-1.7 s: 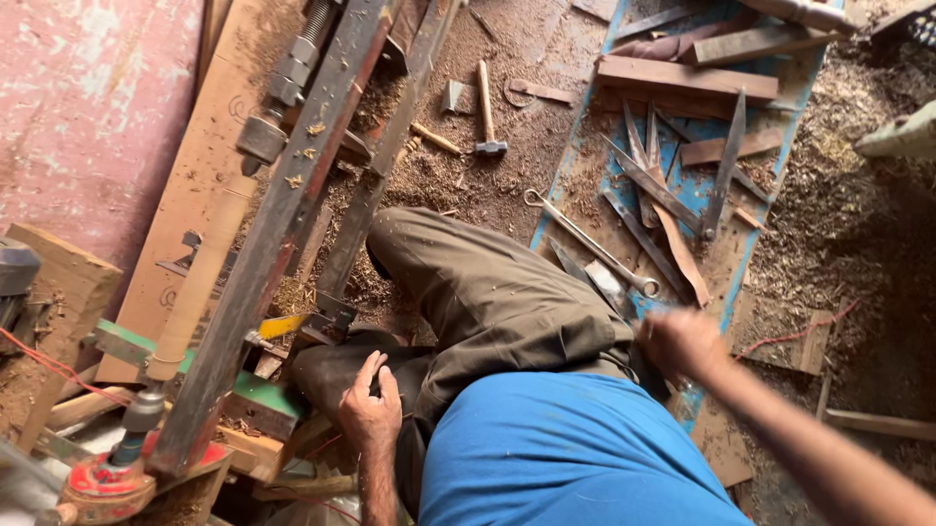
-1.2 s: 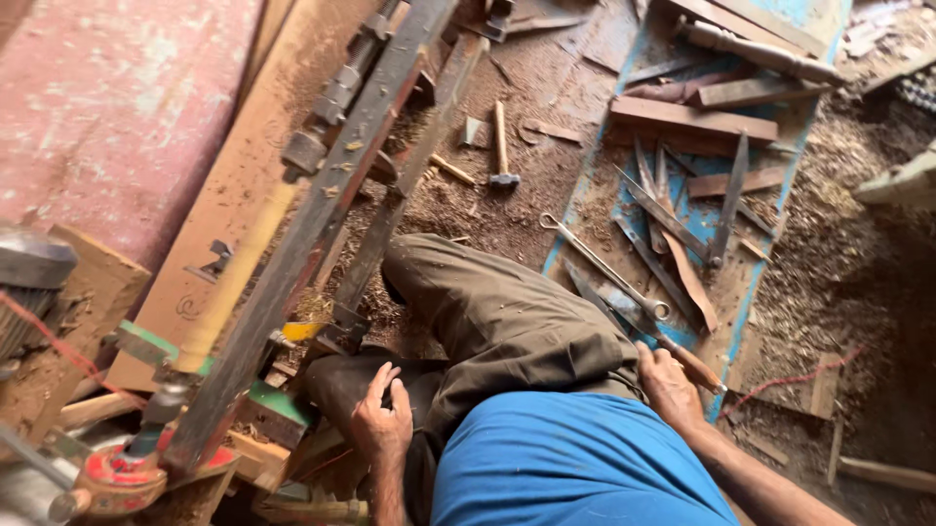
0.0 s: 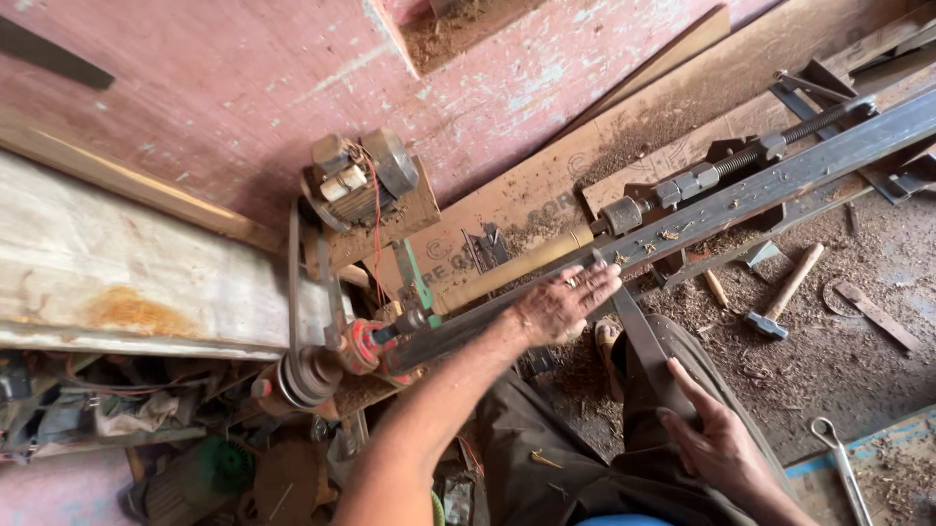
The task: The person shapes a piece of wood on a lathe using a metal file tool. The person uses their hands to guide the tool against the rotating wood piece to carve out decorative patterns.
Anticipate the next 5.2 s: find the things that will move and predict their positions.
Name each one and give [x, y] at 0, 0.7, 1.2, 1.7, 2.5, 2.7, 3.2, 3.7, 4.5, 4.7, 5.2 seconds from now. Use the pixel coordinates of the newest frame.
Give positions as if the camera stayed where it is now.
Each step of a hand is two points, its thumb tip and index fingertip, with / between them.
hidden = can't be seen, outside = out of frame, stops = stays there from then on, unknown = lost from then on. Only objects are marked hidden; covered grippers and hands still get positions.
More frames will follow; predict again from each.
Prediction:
long flat metal file tool: [648, 351] [661, 340] [671, 325] [680, 321] [639, 345] [631, 345] [628, 343] [654, 336] [684, 325] [683, 326] [692, 319]
left hand: [585, 304]/[616, 278] [575, 287]/[617, 267] [575, 288]/[617, 268] [581, 285]/[616, 262] [577, 283]/[614, 271] [582, 285]/[612, 270] [578, 284]/[614, 270] [577, 282]/[616, 266] [571, 289]/[617, 267] stops
right hand: [656, 413]/[671, 357] [691, 409]/[693, 351] [716, 388]/[707, 333] [719, 375]/[710, 326] [651, 410]/[667, 364] [637, 412]/[657, 366] [634, 414]/[653, 369] [685, 412]/[686, 356] [722, 372]/[697, 318] [728, 378]/[705, 334] [739, 366]/[714, 324]

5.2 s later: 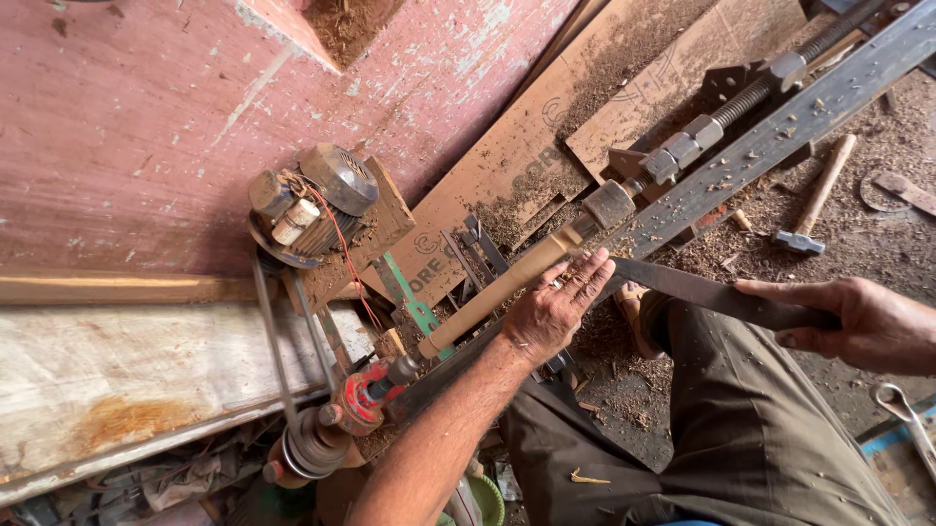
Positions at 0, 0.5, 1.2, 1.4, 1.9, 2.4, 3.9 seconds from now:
long flat metal file tool: [712, 295] [690, 316] [655, 332] [675, 318] [697, 304] [645, 344] [649, 343]
right hand: [778, 344]/[739, 295] [759, 386]/[732, 331] [694, 413]/[696, 353] [737, 396]/[715, 334] [758, 361]/[716, 296] [671, 429]/[679, 367] [679, 425]/[692, 367]

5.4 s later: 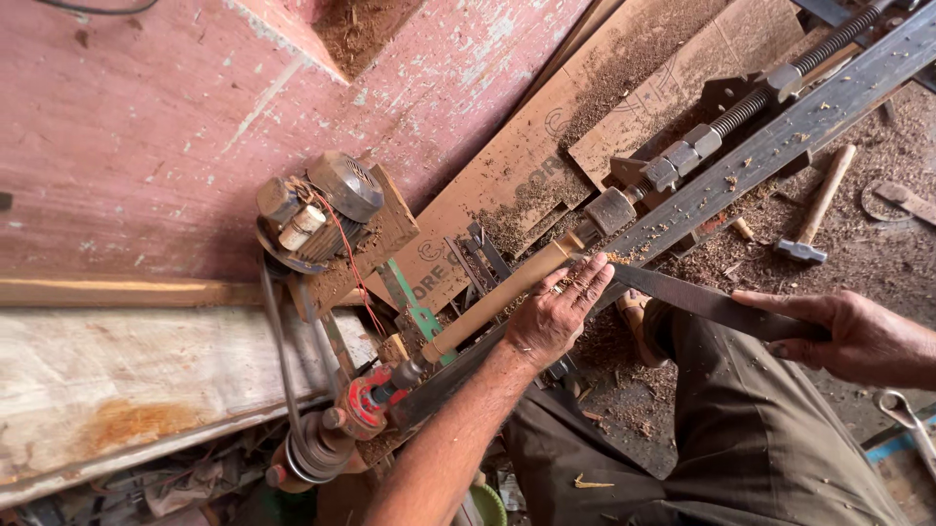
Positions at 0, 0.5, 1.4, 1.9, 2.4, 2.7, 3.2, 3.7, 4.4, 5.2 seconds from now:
long flat metal file tool: [706, 304] [659, 341] [638, 352] [697, 313] [681, 323] [653, 351] [582, 388] [520, 421] [499, 423] [541, 395]
left hand: [569, 300]/[606, 268] [574, 295]/[608, 267] [575, 299]/[607, 266] [574, 305]/[608, 265] [577, 306]/[607, 263] [575, 299]/[606, 265] [504, 352]/[514, 339] [455, 369]/[471, 348] [461, 366]/[472, 341] [451, 361]/[475, 343]
right hand: [770, 355]/[730, 300] [695, 429]/[702, 367] [661, 440]/[672, 382] [764, 377]/[725, 319] [740, 405]/[718, 339] [692, 438]/[701, 377] [651, 447]/[647, 424] [541, 490]/[544, 421] [511, 489]/[513, 485] [584, 444]/[581, 434]

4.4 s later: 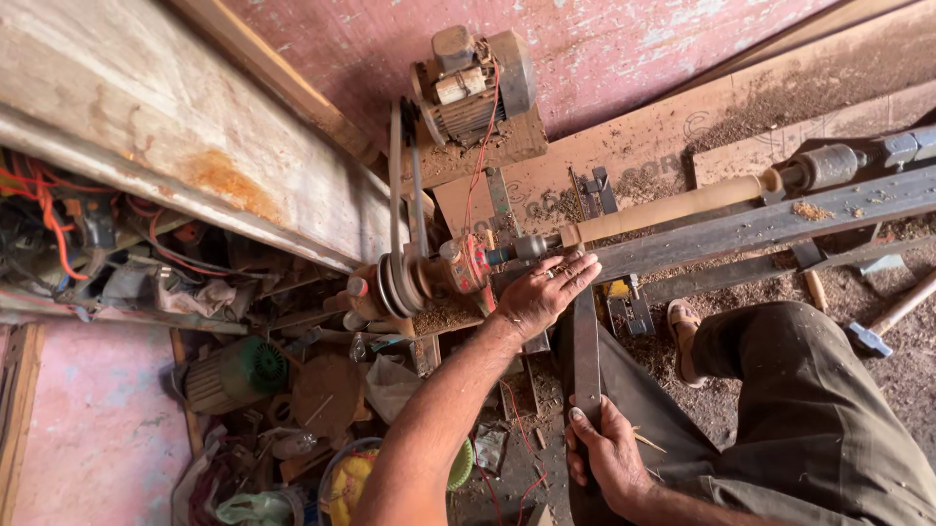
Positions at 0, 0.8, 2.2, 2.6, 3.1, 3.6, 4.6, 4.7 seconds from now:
long flat metal file tool: [586, 351] [641, 342] [619, 343] [582, 352] [566, 358] [607, 348] [653, 327] [653, 326]
right hand: [573, 414]/[573, 413] [667, 402]/[661, 395] [632, 403]/[642, 354] [572, 411]/[566, 409] [546, 405]/[543, 407] [613, 414]/[603, 410] [692, 383]/[692, 386] [691, 381]/[692, 387]

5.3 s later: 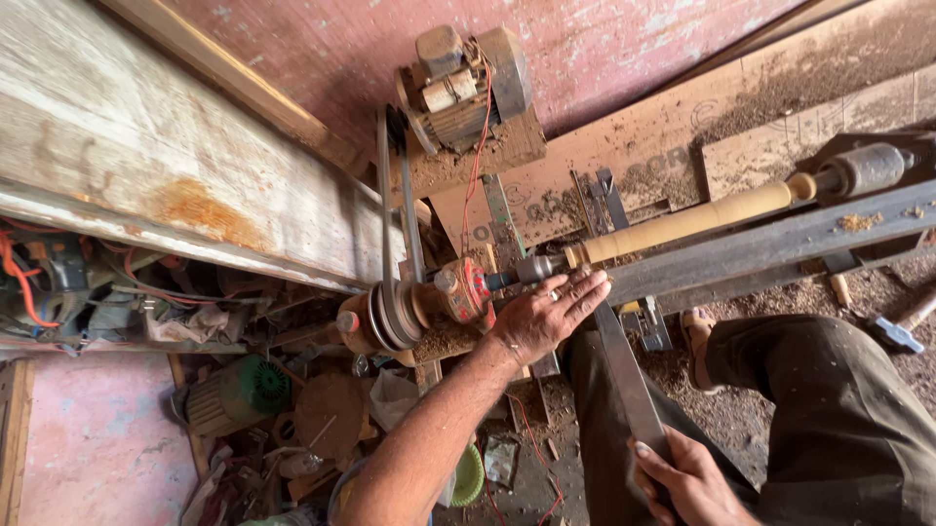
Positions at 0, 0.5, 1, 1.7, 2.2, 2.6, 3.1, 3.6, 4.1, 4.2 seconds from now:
long flat metal file tool: [627, 373] [598, 375] [644, 367] [628, 370] [602, 374] [589, 377] [586, 377] [573, 380] stops
right hand: [637, 442]/[634, 446] [589, 443]/[587, 447] [674, 435]/[683, 450] [645, 443]/[647, 454] [597, 439]/[590, 443] [579, 438]/[575, 447] [574, 437]/[570, 444] [556, 431]/[551, 438] [547, 431]/[542, 438] [547, 430]/[544, 439]

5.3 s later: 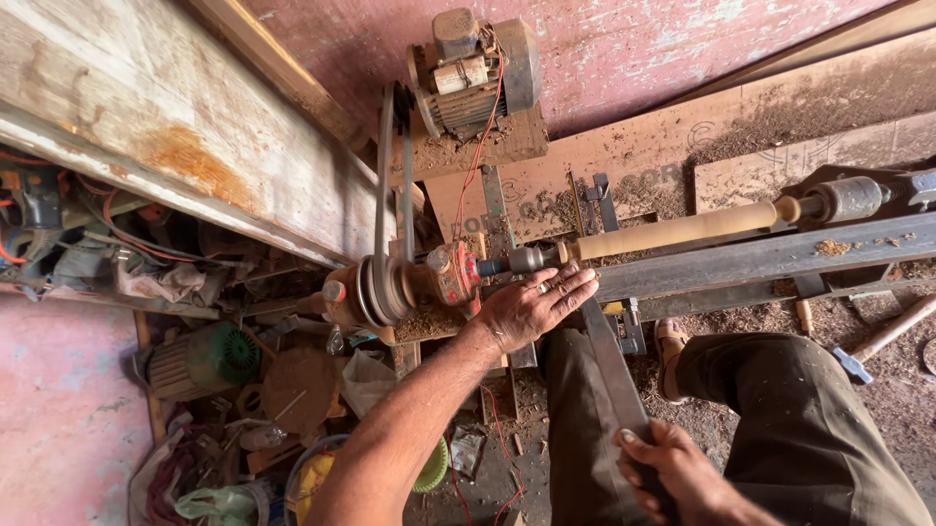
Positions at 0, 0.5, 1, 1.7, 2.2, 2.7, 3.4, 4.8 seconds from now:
long flat metal file tool: [614, 368] [634, 365] [657, 349] [653, 349] [645, 353] [607, 373] outside outside
left hand: [557, 298]/[594, 283] [550, 296]/[595, 281] [558, 298]/[595, 282] [559, 296]/[595, 281] [563, 296]/[593, 275] [563, 295]/[594, 277] [657, 341]/[658, 301] [670, 395]/[673, 384]
right hand: [626, 434]/[625, 446] [652, 419]/[658, 443] [692, 405]/[695, 410] [690, 403]/[693, 413] [668, 408]/[686, 427] [610, 432]/[608, 444] outside outside

